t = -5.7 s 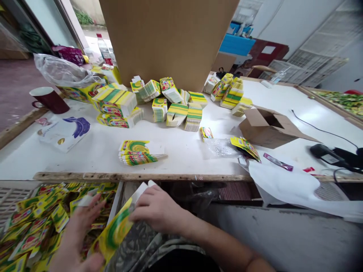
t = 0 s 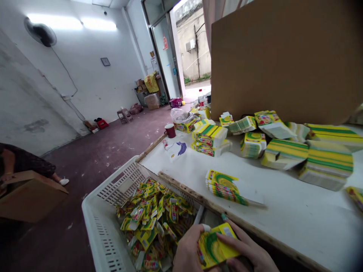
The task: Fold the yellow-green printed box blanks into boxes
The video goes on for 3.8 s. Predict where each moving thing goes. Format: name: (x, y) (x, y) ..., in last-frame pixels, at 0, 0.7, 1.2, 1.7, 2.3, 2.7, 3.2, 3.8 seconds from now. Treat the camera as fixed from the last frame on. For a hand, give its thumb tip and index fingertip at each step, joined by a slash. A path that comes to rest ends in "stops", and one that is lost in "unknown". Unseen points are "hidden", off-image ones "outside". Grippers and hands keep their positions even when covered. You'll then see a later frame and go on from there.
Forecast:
yellow-green box blank: (217, 246) (163, 207) hidden hidden hidden hidden hidden hidden
yellow-green box blank: (223, 181) (226, 180) (214, 192) (195, 230) (210, 249) (216, 249) (218, 252) (210, 248)
left hand: outside/(211, 234) (171, 223)/(159, 210) (206, 251)/(195, 216) (197, 232)/(195, 221) outside/(198, 217) (225, 270)/(205, 226) (218, 264)/(209, 229) (212, 262)/(204, 232)

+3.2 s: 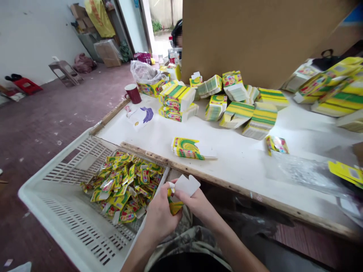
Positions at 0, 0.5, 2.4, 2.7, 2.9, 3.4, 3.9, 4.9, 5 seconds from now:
yellow-green box blank: (187, 144) (187, 144) (188, 143) (189, 141) (152, 186) (166, 187) (170, 195) (179, 201) (181, 203)
right hand: (177, 190)/(172, 182) (181, 199)/(174, 181) (195, 152)/(195, 143) (196, 153)/(196, 143) (170, 190)/(172, 175) (171, 200)/(173, 193) (183, 200)/(172, 192) (179, 189)/(176, 176) (178, 193)/(175, 179)

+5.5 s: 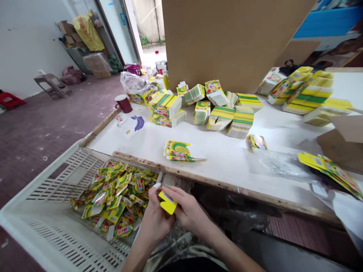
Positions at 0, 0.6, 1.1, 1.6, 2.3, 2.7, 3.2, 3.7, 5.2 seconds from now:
yellow-green box blank: (167, 201) (167, 195) (133, 191) hidden hidden hidden hidden hidden hidden
yellow-green box blank: (179, 147) (179, 147) (179, 147) (180, 145) (149, 196) (155, 191) (157, 191) (164, 200) (166, 201)
left hand: (171, 210)/(162, 187) (167, 206)/(160, 185) (142, 201)/(123, 187) (158, 200)/(151, 186) (148, 202)/(147, 185) (150, 196)/(149, 186) (151, 191)/(152, 190) (147, 206)/(140, 180) (165, 212)/(157, 191)
right hand: (172, 205)/(161, 188) (176, 201)/(169, 190) (179, 176)/(178, 161) (187, 153)/(188, 149) (157, 214)/(161, 201) (162, 208)/(166, 197) (165, 201)/(173, 200) (179, 197)/(172, 199) (176, 208)/(166, 201)

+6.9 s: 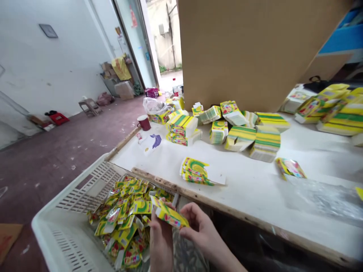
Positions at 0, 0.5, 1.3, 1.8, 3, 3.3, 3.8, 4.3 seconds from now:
yellow-green box blank: (170, 214) (179, 232) (187, 229) (184, 228) (177, 224) (138, 213) stops
yellow-green box blank: (197, 168) (197, 168) (197, 168) (197, 168) (197, 168) (196, 168) (196, 167) (168, 204)
left hand: (154, 216)/(166, 209) (187, 266)/(173, 208) (187, 242)/(179, 214) (184, 243)/(178, 219) (176, 237)/(169, 213) (150, 230)/(135, 213) (183, 236)/(180, 215) (163, 243)/(168, 204)
right hand: (177, 232)/(181, 220) (190, 236)/(184, 241) (187, 232)/(179, 210) (191, 235)/(179, 217) (187, 234)/(186, 200) (204, 173)/(206, 170) (203, 174)/(207, 171) (188, 216)/(191, 216)

